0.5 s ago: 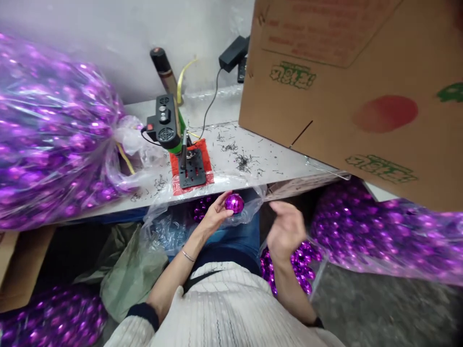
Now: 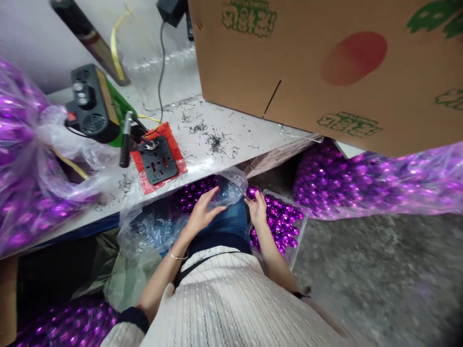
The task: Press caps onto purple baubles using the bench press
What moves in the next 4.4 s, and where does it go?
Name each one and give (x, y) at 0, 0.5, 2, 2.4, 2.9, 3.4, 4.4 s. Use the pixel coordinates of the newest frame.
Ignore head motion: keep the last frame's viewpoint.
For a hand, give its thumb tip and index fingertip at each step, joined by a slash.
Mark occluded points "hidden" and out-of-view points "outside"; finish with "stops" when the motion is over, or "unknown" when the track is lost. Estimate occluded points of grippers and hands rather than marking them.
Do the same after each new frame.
large clear bag of purple baubles: (25, 159) (25, 159) hidden outside outside outside outside
left hand: (224, 208)/(219, 190) (107, 193)/(105, 186) outside outside outside outside (83, 157)/(85, 155)
right hand: (254, 191)/(252, 190) (272, 211)/(271, 211) outside outside outside/(5, 126) outside/(1, 140) (113, 204)/(93, 205)

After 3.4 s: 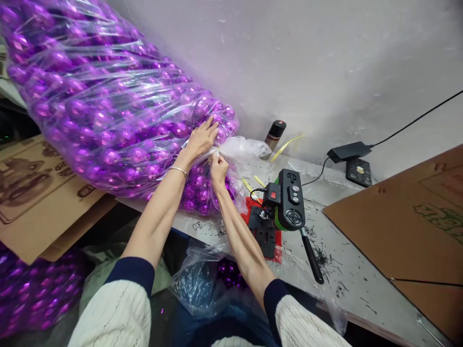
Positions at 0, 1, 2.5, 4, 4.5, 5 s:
large clear bag of purple baubles: (119, 108) (180, 167) stops
left hand: (217, 132)/(218, 124) (228, 191)/(226, 187) (242, 252)/(252, 257) (240, 201)/(238, 193) (248, 226)/(249, 221) (258, 231)/(247, 221)
right hand: (214, 151)/(210, 159) (230, 249)/(221, 239) (261, 281)/(264, 263) unknown

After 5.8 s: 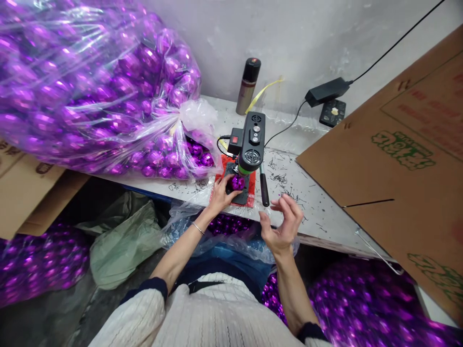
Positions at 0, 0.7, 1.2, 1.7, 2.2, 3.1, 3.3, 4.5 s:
black bench press lever handle: (264, 190) (256, 199) (250, 200) (263, 197) (260, 200) (269, 192) (268, 192) (255, 200)
purple bauble: (237, 182) (239, 182) (238, 183) (231, 208) hidden hidden hidden hidden
left hand: (242, 192)/(236, 177) (241, 191)/(235, 177) (240, 191)/(234, 177) (236, 222)/(228, 201) (211, 152)/(207, 154) (234, 186)/(227, 175) (239, 190)/(232, 176) (240, 190)/(235, 176)
right hand: (261, 214)/(275, 200) (252, 193)/(247, 198) (248, 195)/(245, 201) (259, 181)/(252, 191) (256, 185)/(249, 194) (262, 174)/(254, 185) (262, 175)/(254, 186) (251, 194)/(245, 198)

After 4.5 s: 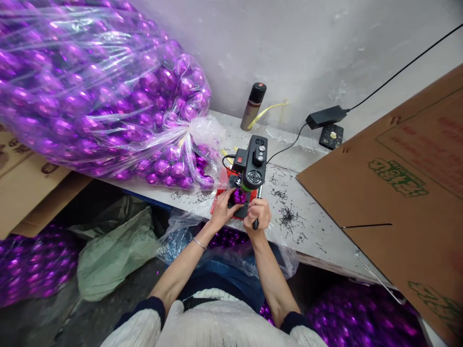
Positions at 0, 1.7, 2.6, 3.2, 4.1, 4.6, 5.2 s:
black bench press lever handle: (257, 216) (262, 216) (263, 217) (263, 217) (258, 217) (257, 217) (267, 215)
purple bauble: hidden hidden (225, 192) (238, 196) (240, 196) (240, 196) (235, 225)
left hand: (241, 204)/(237, 189) (217, 159)/(211, 150) (226, 191)/(221, 186) (243, 203)/(237, 187) (244, 203)/(238, 188) (243, 202)/(238, 188) (242, 240)/(236, 215)
right hand: (253, 210)/(247, 213) (259, 201)/(251, 210) (259, 202)/(251, 209) (259, 203)/(251, 210) (255, 209)/(248, 212) (254, 210)/(248, 214) (264, 198)/(256, 209)

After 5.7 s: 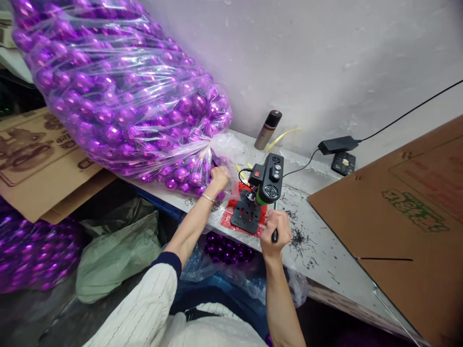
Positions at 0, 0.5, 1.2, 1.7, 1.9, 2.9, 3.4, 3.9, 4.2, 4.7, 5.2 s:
black bench press lever handle: (275, 232) (280, 230) (282, 229) (282, 230) (277, 231) (286, 228) (276, 232) stops
purple bauble: hidden (222, 183) (247, 207) (250, 209) (251, 210) (248, 218) hidden hidden hidden hidden hidden
purple bauble: hidden hidden hidden hidden hidden hidden hidden hidden (220, 198) (239, 205) (251, 210)
left hand: (227, 172)/(227, 174) (221, 182)/(222, 177) (250, 215)/(245, 200) (256, 218)/(251, 200) (255, 218)/(252, 202) (254, 230)/(249, 210) (221, 182)/(225, 178) (235, 159)/(233, 159) (220, 191)/(219, 184) (242, 207)/(237, 197) (253, 217)/(249, 201)
right hand: (273, 216)/(265, 225) (276, 213)/(268, 222) (278, 212)/(269, 217) (276, 213)/(268, 219) (274, 216)/(265, 221) (282, 211)/(271, 222) (275, 217)/(266, 225) stops

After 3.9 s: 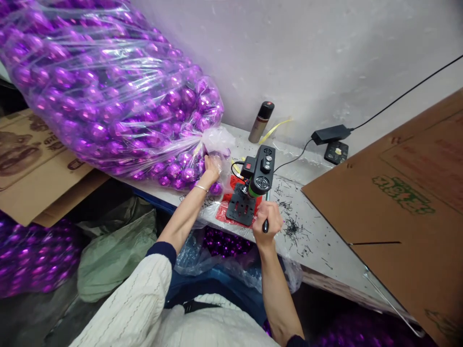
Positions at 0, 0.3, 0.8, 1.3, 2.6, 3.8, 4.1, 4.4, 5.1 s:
purple bauble: hidden (213, 193) (233, 199) (245, 203) (245, 203) hidden hidden hidden hidden
purple bauble: hidden hidden hidden hidden hidden hidden (219, 192) (234, 201) (243, 203)
left hand: (228, 154)/(226, 154) (212, 186)/(212, 180) (236, 201)/(231, 191) (247, 210)/(243, 195) (248, 210)/(244, 195) (225, 165)/(220, 157) (217, 191)/(216, 183) (238, 207)/(231, 193) (247, 212)/(242, 197)

